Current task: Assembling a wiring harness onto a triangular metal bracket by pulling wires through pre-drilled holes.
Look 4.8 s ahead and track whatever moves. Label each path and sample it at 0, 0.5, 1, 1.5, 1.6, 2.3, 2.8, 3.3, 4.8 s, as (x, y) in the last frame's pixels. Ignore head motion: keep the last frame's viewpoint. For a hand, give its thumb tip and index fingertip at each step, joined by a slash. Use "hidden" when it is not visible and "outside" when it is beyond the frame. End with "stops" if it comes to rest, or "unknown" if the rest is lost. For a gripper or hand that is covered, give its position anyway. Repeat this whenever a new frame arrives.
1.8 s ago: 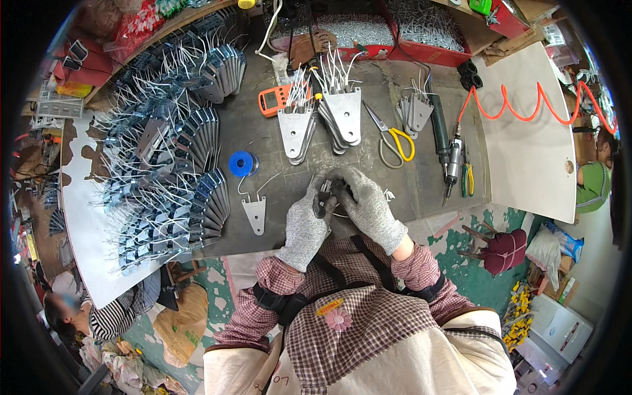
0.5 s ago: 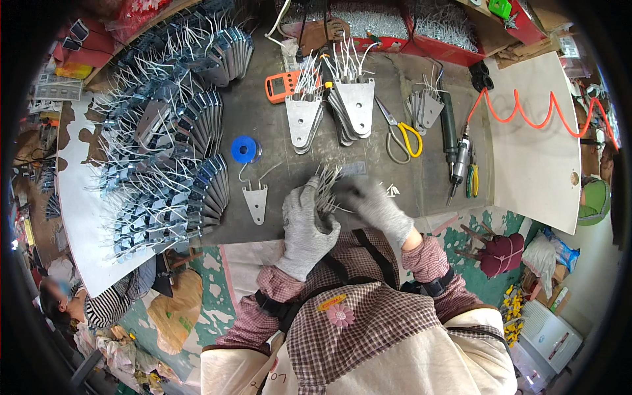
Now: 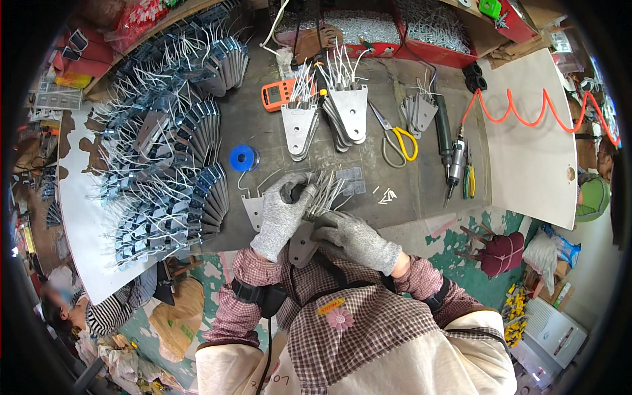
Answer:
stack of triangular metal brackets with white wires: (309, 232) (313, 230) (313, 230) (313, 229) (313, 229) (311, 231) (310, 233) (313, 210) (314, 220)
left hand: (312, 189)/(310, 177) (312, 174)/(316, 166) (322, 173)/(322, 167) (325, 177)/(326, 180) (328, 178)/(327, 180) (324, 187)/(324, 181) (320, 197)/(314, 188) (317, 217)/(299, 187) (331, 234)/(295, 193)
right hand: (322, 248)/(316, 237) (379, 193)/(376, 185) (352, 175)/(354, 167) (330, 163)/(330, 152) (330, 163)/(329, 150) (327, 168)/(327, 155) (321, 179)/(316, 167) (322, 204)/(318, 195) (313, 210)/(307, 202)

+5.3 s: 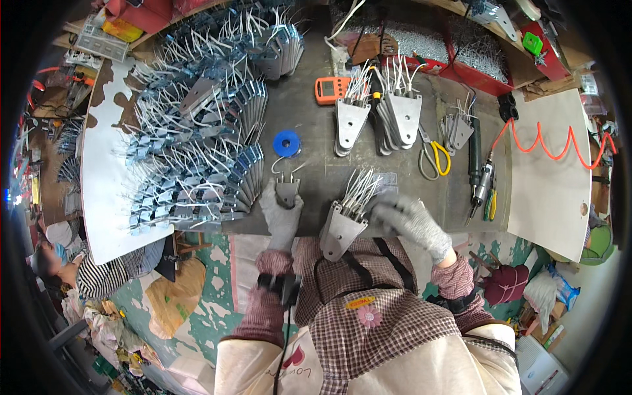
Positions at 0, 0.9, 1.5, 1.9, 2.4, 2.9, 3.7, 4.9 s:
stack of triangular metal brackets with white wires: (345, 223) (354, 218) (356, 225) (356, 223) (360, 220) (362, 214) (363, 204) (350, 227)
single triangular metal bracket with white wires: (287, 192) (356, 228) hidden hidden hidden hidden hidden hidden
left hand: (297, 201)/(270, 179) (355, 241)/(354, 210) (381, 193)/(379, 169) (384, 186)/(384, 182) (381, 187)/(380, 192) (382, 183)/(376, 188) (364, 216)/(359, 181) (364, 179)/(367, 169)
right hand: (378, 211)/(369, 206) (360, 174)/(358, 168) (419, 205)/(423, 200) (420, 198)/(423, 192) (407, 185)/(408, 180) (394, 172)/(396, 160) (373, 208)/(368, 196) (412, 200)/(414, 192)

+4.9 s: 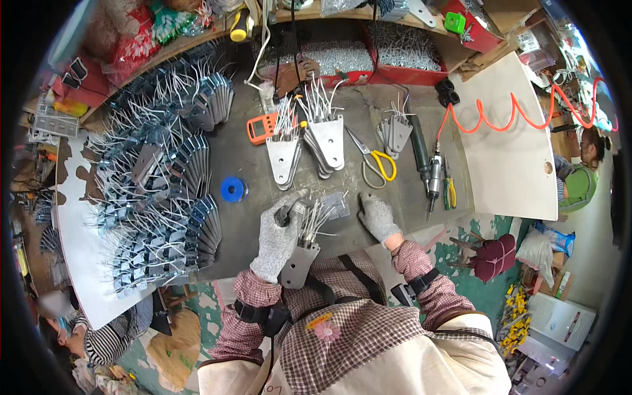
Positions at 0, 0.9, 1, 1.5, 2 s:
right hand: (365, 208)/(365, 200) (316, 186)/(313, 179) (314, 185)/(311, 178) (310, 184)/(308, 173) (311, 183)/(307, 169)

